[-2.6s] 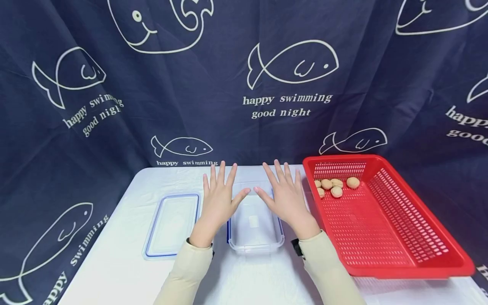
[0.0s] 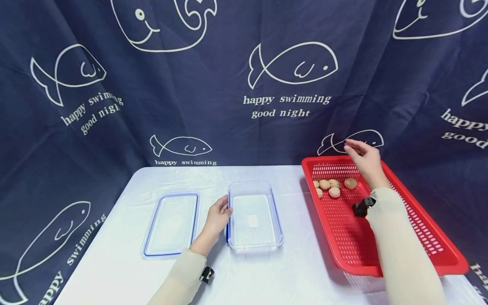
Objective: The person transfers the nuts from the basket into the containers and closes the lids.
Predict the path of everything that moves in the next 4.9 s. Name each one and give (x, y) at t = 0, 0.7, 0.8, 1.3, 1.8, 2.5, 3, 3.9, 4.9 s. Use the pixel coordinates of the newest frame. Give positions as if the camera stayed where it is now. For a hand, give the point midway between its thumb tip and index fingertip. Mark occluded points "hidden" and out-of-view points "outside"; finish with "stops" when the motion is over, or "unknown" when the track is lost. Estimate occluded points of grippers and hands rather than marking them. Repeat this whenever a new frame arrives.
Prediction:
tan walnut: (350, 183) (350, 183) (350, 183) (350, 183) (350, 183) (348, 178) (346, 169) (326, 148) (275, 151)
right hand: (352, 145) (359, 169) (358, 173) (355, 183) (357, 183) (354, 178) (352, 168) (334, 146) (283, 152)

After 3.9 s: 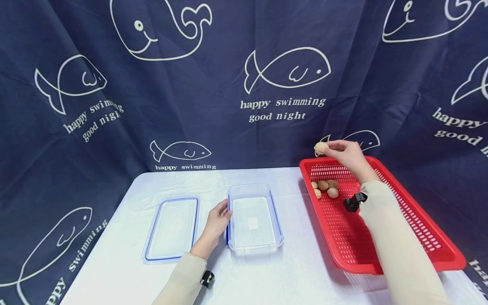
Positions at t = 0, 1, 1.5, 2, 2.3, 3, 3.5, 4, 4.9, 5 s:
tan walnut: (321, 148) (272, 152) (252, 163) (240, 174) (235, 178) (237, 189) (238, 195) (240, 200) stops
right hand: (329, 147) (280, 153) (260, 164) (247, 175) (243, 179) (244, 190) (245, 195) (248, 195) (257, 163) (261, 159)

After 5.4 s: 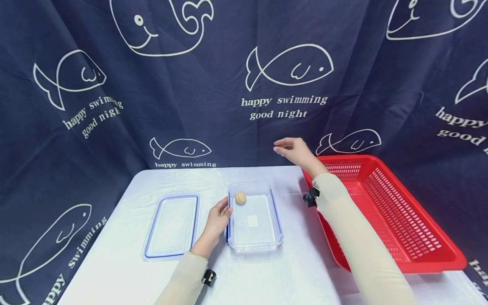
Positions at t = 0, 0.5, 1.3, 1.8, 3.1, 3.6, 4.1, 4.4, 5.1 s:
tan walnut: (333, 182) (333, 182) (333, 182) (333, 182) (333, 179) (332, 173) (328, 163) (324, 156) (297, 149)
right hand: (279, 147) (309, 144) (339, 160) (341, 176) (341, 178) (340, 171) (336, 161) (333, 154) (306, 146)

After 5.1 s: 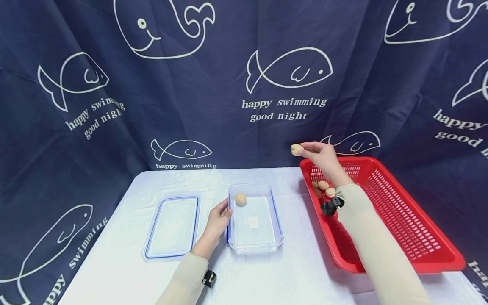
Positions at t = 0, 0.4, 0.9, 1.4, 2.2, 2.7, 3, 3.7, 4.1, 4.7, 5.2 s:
tan walnut: (297, 150) (281, 150) (262, 157) (246, 166) (239, 185) (238, 194) (240, 198) (247, 223) stops
right hand: (305, 148) (289, 148) (270, 155) (252, 165) (245, 183) (245, 193) (246, 197) (246, 189) (253, 173) (292, 152) (320, 156)

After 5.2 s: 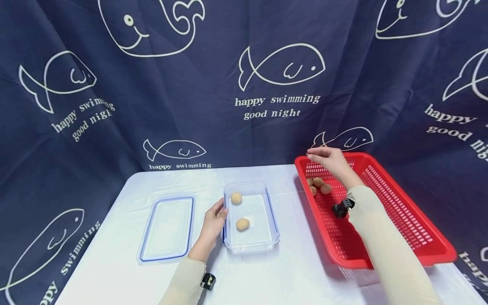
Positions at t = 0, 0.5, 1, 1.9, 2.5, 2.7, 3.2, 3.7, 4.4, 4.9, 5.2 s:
tan walnut: (326, 189) (326, 189) (326, 189) (324, 189) (326, 184) (326, 181) (321, 170) (304, 164) (271, 167) (252, 179) (246, 191)
right hand: (314, 153) (327, 164) (333, 181) (331, 189) (332, 183) (333, 180) (327, 168) (312, 162) (278, 167) (258, 178) (252, 191)

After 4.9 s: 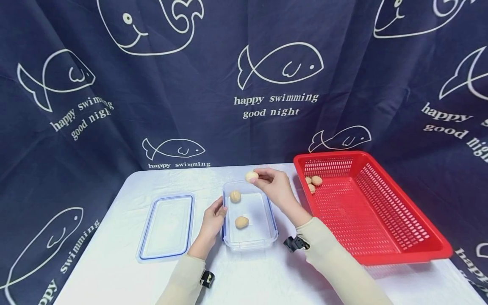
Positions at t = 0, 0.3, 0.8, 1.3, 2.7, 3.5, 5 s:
tan walnut: (252, 177) (245, 190) (241, 203) (240, 206) (233, 210) stops
right hand: (257, 177) (251, 189) (247, 203) (246, 206) (254, 157) (314, 143) (322, 179)

